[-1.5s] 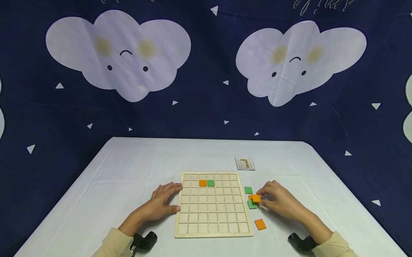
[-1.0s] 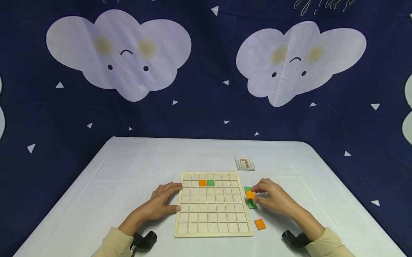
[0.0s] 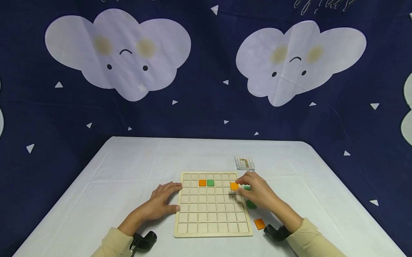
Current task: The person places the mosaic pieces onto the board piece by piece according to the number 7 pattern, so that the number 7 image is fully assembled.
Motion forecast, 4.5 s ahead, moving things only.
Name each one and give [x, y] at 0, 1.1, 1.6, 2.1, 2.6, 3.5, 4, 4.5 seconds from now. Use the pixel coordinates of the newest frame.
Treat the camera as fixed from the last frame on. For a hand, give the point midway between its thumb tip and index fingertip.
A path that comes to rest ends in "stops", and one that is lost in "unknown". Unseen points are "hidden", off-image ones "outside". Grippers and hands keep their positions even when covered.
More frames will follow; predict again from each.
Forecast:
orange square tile: [234, 186] [224, 181] [221, 180] [219, 179] [219, 180] [219, 182] stops
right hand: [237, 188] [227, 182] [223, 181] [222, 180] [221, 181] stops

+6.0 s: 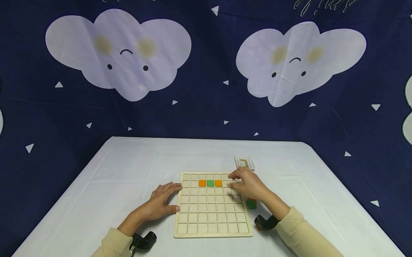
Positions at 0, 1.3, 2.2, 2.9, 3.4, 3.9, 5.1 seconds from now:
right hand: [229, 183] [244, 193] [249, 199] [253, 206] stops

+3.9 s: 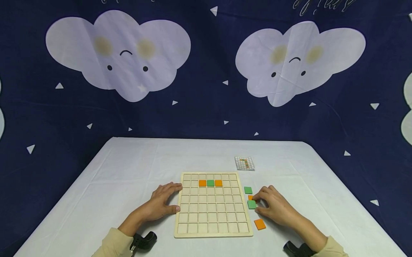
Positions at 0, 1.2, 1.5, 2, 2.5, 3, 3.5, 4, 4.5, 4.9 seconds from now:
green square tile: [252, 204] [251, 204] [251, 203] [248, 200] [242, 198] [236, 195] [231, 192] [227, 190] [225, 188] [222, 186]
right hand: [255, 206] [254, 205] [253, 205] [251, 202] [245, 200] [239, 197] [234, 194] [231, 192] [227, 189] [225, 188]

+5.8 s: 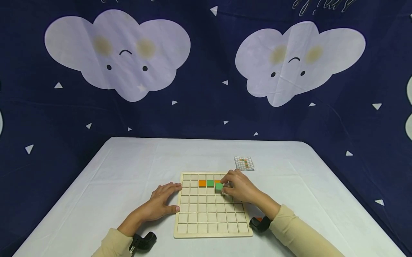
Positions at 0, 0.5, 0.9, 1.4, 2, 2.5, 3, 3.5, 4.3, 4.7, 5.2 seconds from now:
right hand: [222, 188] [222, 190] [221, 191] [221, 192] [221, 191] [223, 190] [230, 188] [236, 190] [246, 194] [249, 196] [253, 198]

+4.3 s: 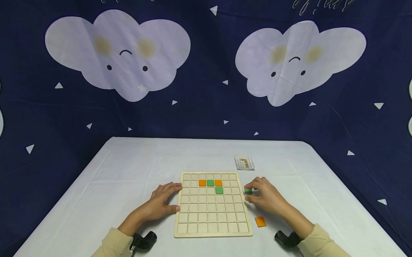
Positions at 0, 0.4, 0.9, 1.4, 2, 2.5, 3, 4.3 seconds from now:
orange square tile: hidden [252, 198] [252, 198] [252, 198] [253, 200] [253, 200] [252, 198] [243, 194]
right hand: [246, 194] [250, 196] [253, 198] [255, 200] [255, 200] [255, 200] [255, 199] [246, 196]

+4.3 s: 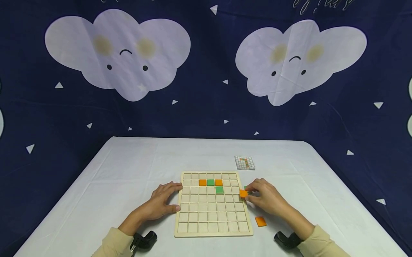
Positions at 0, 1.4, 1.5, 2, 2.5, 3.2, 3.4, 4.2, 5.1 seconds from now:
orange square tile: [243, 193] [225, 194] [224, 194] [221, 195] stops
right hand: [246, 195] [228, 196] [227, 196] [224, 196] [223, 197] [222, 199] [222, 199] [222, 198] [231, 191]

